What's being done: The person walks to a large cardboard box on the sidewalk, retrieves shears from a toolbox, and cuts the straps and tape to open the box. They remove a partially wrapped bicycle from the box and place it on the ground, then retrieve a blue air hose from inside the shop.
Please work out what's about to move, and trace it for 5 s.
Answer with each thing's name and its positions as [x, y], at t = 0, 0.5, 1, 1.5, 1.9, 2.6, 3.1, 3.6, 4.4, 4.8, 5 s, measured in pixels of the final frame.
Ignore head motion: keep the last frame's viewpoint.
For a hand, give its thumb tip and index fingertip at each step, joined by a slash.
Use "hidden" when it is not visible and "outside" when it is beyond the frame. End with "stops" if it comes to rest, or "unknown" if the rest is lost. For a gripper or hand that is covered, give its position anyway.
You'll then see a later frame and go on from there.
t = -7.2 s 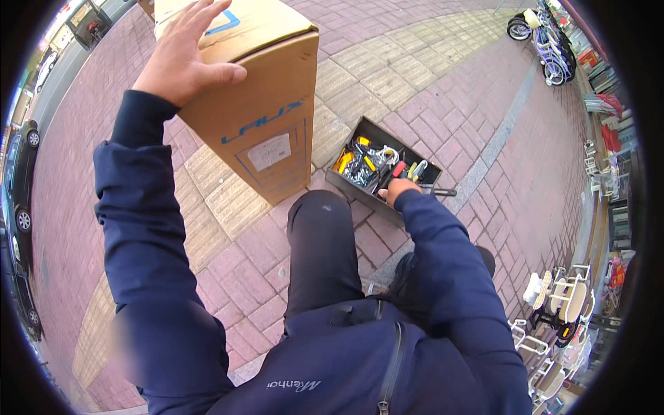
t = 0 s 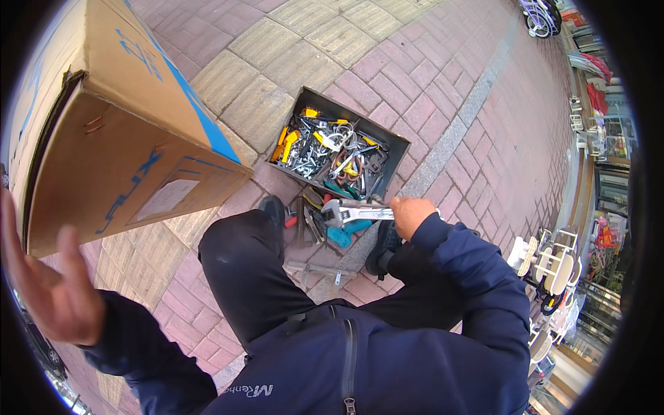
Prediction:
orange-handled shears: hidden [363, 177] [367, 169] [371, 161] [340, 199] [347, 221] [345, 220] stops
yellow T-handle wrench: hidden hidden hidden [382, 161] [356, 199] [342, 217] [329, 217] [323, 217] stops
bunch of flat silver wrenches: [356, 213] [326, 218] [326, 218] [326, 218] [326, 218] [326, 218] [326, 218] [326, 218] hidden hidden hidden
green-handled pliers: [337, 189] [337, 189] [354, 188] [376, 186] hidden hidden hidden [359, 212] stops
left hand: [114, 249]/[49, 194] [344, 258]/[354, 240] [356, 252]/[365, 234] [358, 249]/[367, 232] [350, 276]/[356, 264] [345, 278]/[354, 262] [345, 278]/[352, 265] [348, 274]/[354, 261] [352, 270]/[357, 255] stops
right hand: [398, 214]/[399, 210] [341, 201]/[346, 198] [336, 171]/[355, 167] [373, 175]/[375, 175] [360, 221]/[362, 212] [350, 228]/[348, 217] [337, 224]/[338, 216] [355, 177]/[356, 176] [353, 178]/[349, 175] [347, 176]/[348, 173] [329, 181]/[330, 178]

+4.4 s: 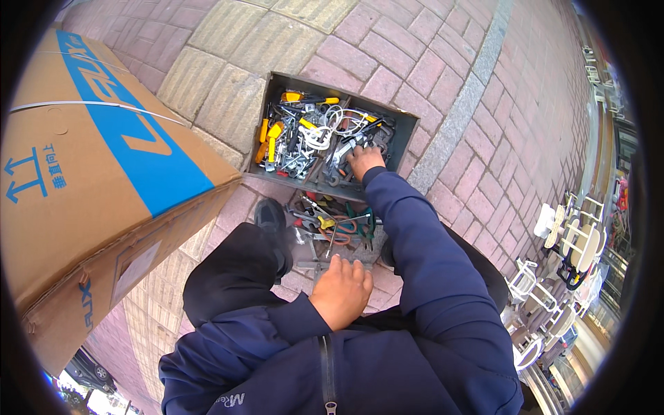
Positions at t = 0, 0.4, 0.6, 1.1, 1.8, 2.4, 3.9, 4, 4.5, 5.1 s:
right hand: [357, 161]/[353, 157] [350, 160]/[350, 155] [331, 168]/[332, 163] [362, 141]/[355, 136] [341, 168]/[344, 154] [365, 174]/[365, 171] [378, 172]/[385, 169] [382, 170]/[389, 169] [347, 178]/[342, 177] [349, 172]/[350, 172]

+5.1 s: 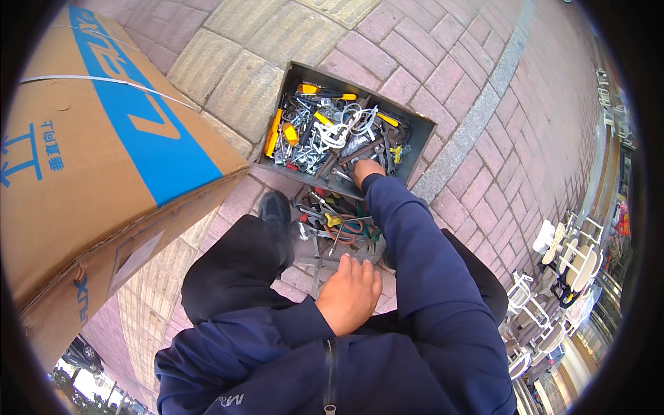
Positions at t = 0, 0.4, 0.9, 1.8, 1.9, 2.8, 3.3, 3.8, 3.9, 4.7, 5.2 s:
orange-handled shears: [343, 231] [343, 231] [343, 231] [343, 231] [343, 231] [369, 240] [394, 248] [342, 294] [356, 306] [397, 266] [200, 5]
yellow T-handle wrench: [332, 219] [332, 219] [332, 219] [332, 219] [332, 219] [372, 229] [403, 236] [354, 332] [359, 354] [334, 270] [321, 294]
left hand: [366, 293]/[374, 270] [370, 292]/[375, 268] [369, 290]/[373, 268] [368, 302]/[374, 283] [366, 304]/[371, 286] [329, 275]/[338, 254] [373, 266]/[356, 232] [323, 362]/[353, 315] [330, 376]/[359, 334] [355, 274]/[351, 281] [351, 264]/[333, 242]
right hand: [358, 171]/[359, 171] [358, 168]/[359, 167] [365, 169]/[369, 167] [355, 217]/[358, 217] [352, 220]/[354, 217] [355, 239]/[363, 250] [410, 307]/[410, 300] [358, 392]/[341, 361] [336, 386]/[332, 361] [399, 290]/[414, 277] [114, 132]/[85, 18]

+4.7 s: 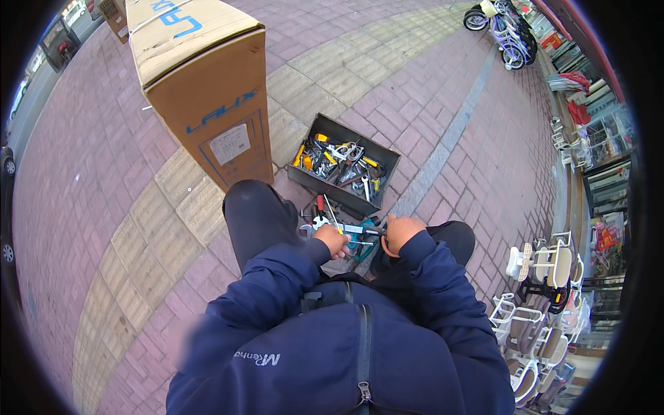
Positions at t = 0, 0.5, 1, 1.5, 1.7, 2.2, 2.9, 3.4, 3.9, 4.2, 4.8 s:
orange-handled shears: [383, 232] [333, 59] [279, 31] [253, 36] [260, 38] [196, 25] [208, 20] [170, 36] [155, 35] [160, 39] [156, 44]
yellow T-handle wrench: [338, 226] [328, 243] hidden hidden hidden hidden hidden hidden hidden hidden hidden
left hand: [352, 234]/[349, 246] [351, 213]/[338, 204] [355, 224]/[348, 212] [233, 382]/[230, 384] [229, 410]/outside [125, 329]/[133, 336] [74, 142]/[76, 145] [156, 15]/[159, 13] [160, 11]/[161, 10] stops
right hand: [387, 234]/[395, 224] [326, 63]/[338, 45] [276, 14]/[273, 1] [242, 22]/[253, 19] [246, 24]/[258, 20] [183, 12]/[193, 6] [196, 5]/[204, 0] [157, 16]/[169, 13] [143, 16]/[153, 14] [147, 19]/[158, 18] [144, 22]/[154, 25]

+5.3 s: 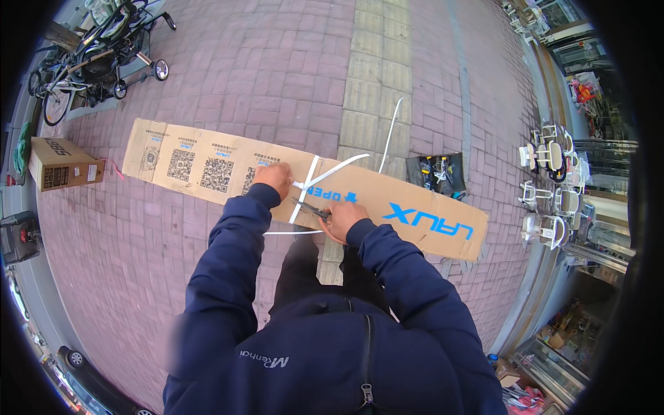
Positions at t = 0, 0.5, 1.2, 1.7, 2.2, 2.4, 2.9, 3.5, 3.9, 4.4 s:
orange-handled shears: [322, 215] [338, 226] [341, 223] [314, 212] [390, 204] [398, 191] [387, 179] stops
left hand: [290, 177]/[286, 175] [297, 161]/[302, 152] [296, 160]/[301, 155] [294, 159]/[298, 155] [297, 167]/[301, 149] [296, 170]/[299, 150] [255, 206]/[249, 200] [247, 198]/[252, 200] [250, 194]/[255, 197] [255, 194]/[253, 202]
right hand: [327, 220]/[331, 212] [344, 232]/[347, 223] [339, 228]/[345, 219] [322, 217]/[330, 213] [389, 210]/[395, 198] [399, 198]/[405, 186] [390, 184]/[394, 172] [392, 189]/[393, 175] [390, 187]/[393, 177] [388, 192]/[396, 182]

